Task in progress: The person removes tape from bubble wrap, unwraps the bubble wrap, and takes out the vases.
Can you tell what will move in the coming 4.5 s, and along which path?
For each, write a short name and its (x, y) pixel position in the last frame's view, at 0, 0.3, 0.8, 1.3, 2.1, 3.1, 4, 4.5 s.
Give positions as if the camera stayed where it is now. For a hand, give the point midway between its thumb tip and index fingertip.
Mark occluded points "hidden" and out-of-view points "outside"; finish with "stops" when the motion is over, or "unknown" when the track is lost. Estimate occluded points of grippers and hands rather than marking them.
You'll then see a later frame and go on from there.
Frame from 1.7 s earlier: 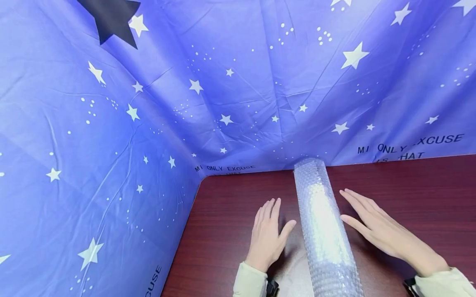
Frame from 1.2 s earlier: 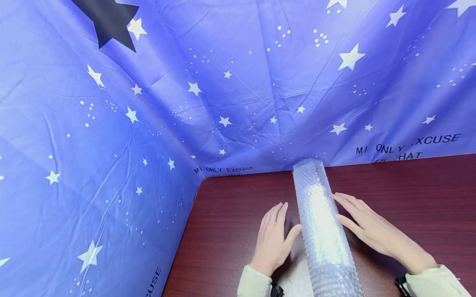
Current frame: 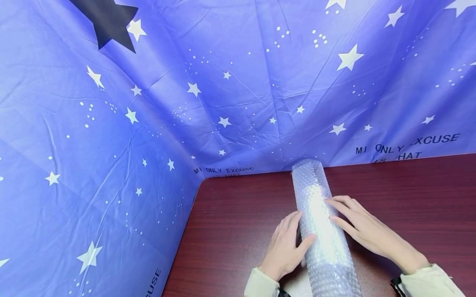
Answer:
right hand: (335, 210) (334, 210) (335, 211) (336, 211) (337, 208) (345, 211) (347, 208) (346, 205)

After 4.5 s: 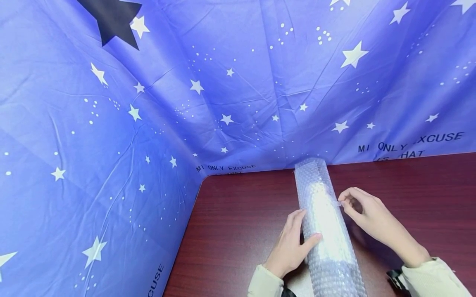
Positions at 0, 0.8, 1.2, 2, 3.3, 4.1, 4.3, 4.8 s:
clear bubble wrap sheet: (327, 230) (326, 231) (326, 231) (323, 230) (319, 232) (313, 233) stops
clear tape strip: (335, 204) (332, 200) (326, 198) (308, 200) (292, 202) (281, 202) (280, 203) (276, 204)
left hand: (319, 222) (318, 221) (317, 220) (313, 210) (293, 211) (281, 211) (280, 211) (277, 212)
right hand: (349, 203) (346, 201) (340, 201) (323, 204) (314, 206) (302, 235) (301, 244) (301, 250)

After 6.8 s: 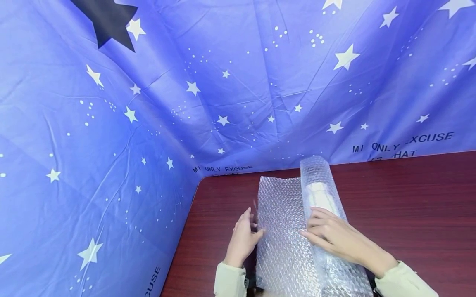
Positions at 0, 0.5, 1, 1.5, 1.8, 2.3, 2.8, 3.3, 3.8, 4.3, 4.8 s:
clear tape strip: (256, 206) (254, 213) (251, 219) stops
left hand: (262, 220) (274, 224) (304, 218) (314, 218) (311, 217) (307, 214) (310, 213) (314, 212) (320, 211) (324, 210) (328, 209)
right hand: (315, 241) (316, 240) (319, 240) (319, 240) (315, 242) (308, 238) (309, 231) (310, 231) (312, 230) (314, 230) (318, 228)

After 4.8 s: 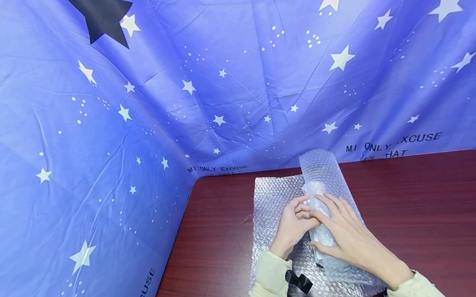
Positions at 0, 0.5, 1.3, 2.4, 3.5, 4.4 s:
clear bubble wrap sheet: (315, 233) (318, 234) (320, 233) (323, 232) (330, 231) (339, 231)
left hand: (324, 208) (329, 206) (336, 208) (336, 208) (314, 207) (311, 209)
right hand: (314, 226) (323, 223) (336, 220) (351, 221) (378, 216) (411, 216)

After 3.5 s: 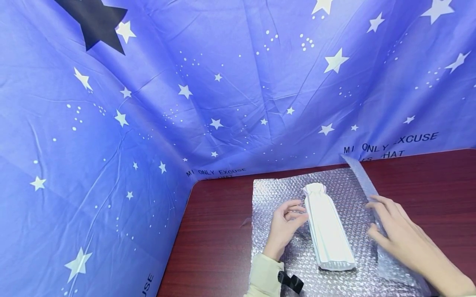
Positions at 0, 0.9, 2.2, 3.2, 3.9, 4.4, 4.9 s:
clear bubble wrap sheet: (329, 233) (338, 233) (343, 230) stops
left hand: (312, 209) (309, 211) (310, 208) (319, 214) (319, 214) (321, 215) (316, 211)
right hand: (376, 217) (409, 217) (360, 207) (339, 210) (339, 209) (339, 209) (337, 205)

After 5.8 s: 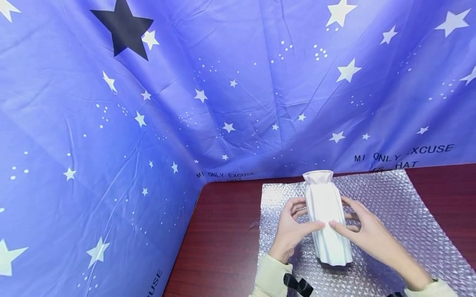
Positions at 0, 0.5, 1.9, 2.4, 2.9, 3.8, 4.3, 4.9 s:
white ribbed vase: (327, 219) (324, 216) (315, 211) (303, 207) (289, 204) (262, 203) (251, 200) (240, 204)
left hand: (322, 212) (320, 212) (312, 213) (300, 209) (287, 206) (261, 205) (250, 203) (238, 207)
right hand: (343, 209) (339, 211) (330, 213) (317, 209) (303, 205) (275, 203) (264, 200) (253, 202)

